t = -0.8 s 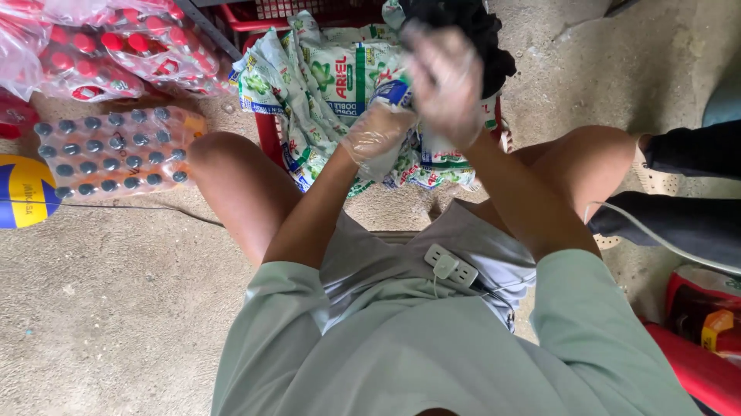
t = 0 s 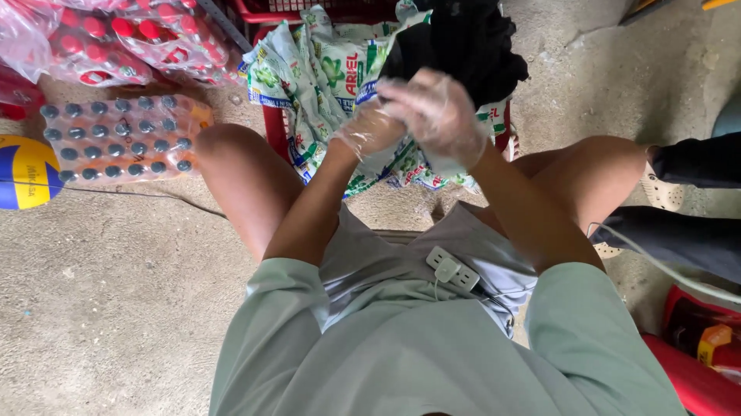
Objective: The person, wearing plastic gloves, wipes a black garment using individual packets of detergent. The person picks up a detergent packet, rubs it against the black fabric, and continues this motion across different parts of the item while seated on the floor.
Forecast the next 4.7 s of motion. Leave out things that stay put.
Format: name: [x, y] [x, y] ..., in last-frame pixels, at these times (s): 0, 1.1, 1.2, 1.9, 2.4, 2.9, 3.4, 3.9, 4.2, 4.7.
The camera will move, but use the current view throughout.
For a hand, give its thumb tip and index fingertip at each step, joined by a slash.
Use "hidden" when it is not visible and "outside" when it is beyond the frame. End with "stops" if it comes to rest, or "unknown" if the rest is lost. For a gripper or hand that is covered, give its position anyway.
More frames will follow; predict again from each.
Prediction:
green and white Ariel detergent packet: [376, 95] [399, 76] [400, 83] [406, 98] [403, 81] [412, 70] [418, 88] [394, 43] [371, 38] [389, 53]
black cloth garment: [461, 52] [484, 48] [487, 49] [480, 45] [474, 51] [473, 58] [480, 50] [479, 51] [465, 50] [475, 42]
left hand: [409, 121]/[407, 123] [407, 121]/[406, 116] [411, 117]/[408, 118] [405, 89]/[420, 99] [367, 62]/[411, 96] [347, 52]/[419, 41] [338, 30]/[426, 41] [280, 35]/outside [276, 32]/[303, 8] [390, 52]/[395, 45]
right hand: [415, 61]/[405, 52] [434, 59]/[423, 68] [436, 66]/[423, 72] [446, 68]/[409, 60] [407, 87]/[399, 75] [455, 1]/[457, 3] outside/[513, 6] [509, 9]/[516, 2] [468, 18]/[477, 28] [413, 42]/[412, 1]

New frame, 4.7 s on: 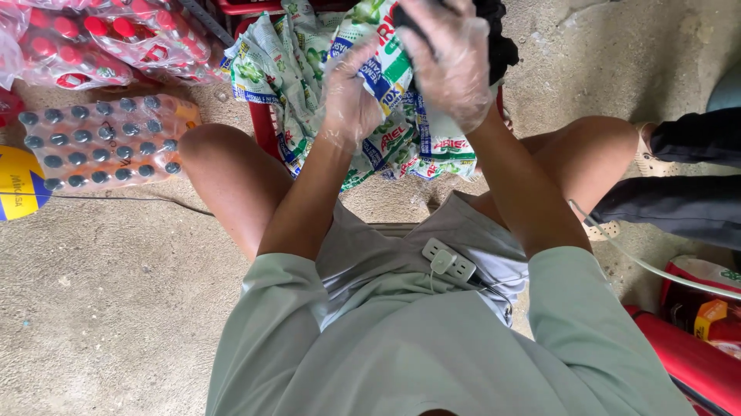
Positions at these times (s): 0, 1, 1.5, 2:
green and white Ariel detergent packet: [376, 49] [375, 50] [391, 41] [390, 58]
left hand: [377, 48]/[382, 40] [342, 29]/[386, 18] [348, 43]/[377, 65] [353, 45]/[398, 52]
right hand: [399, 38]/outside [388, 53]/[385, 32] [366, 94]/[373, 76] [392, 41]/[390, 50]

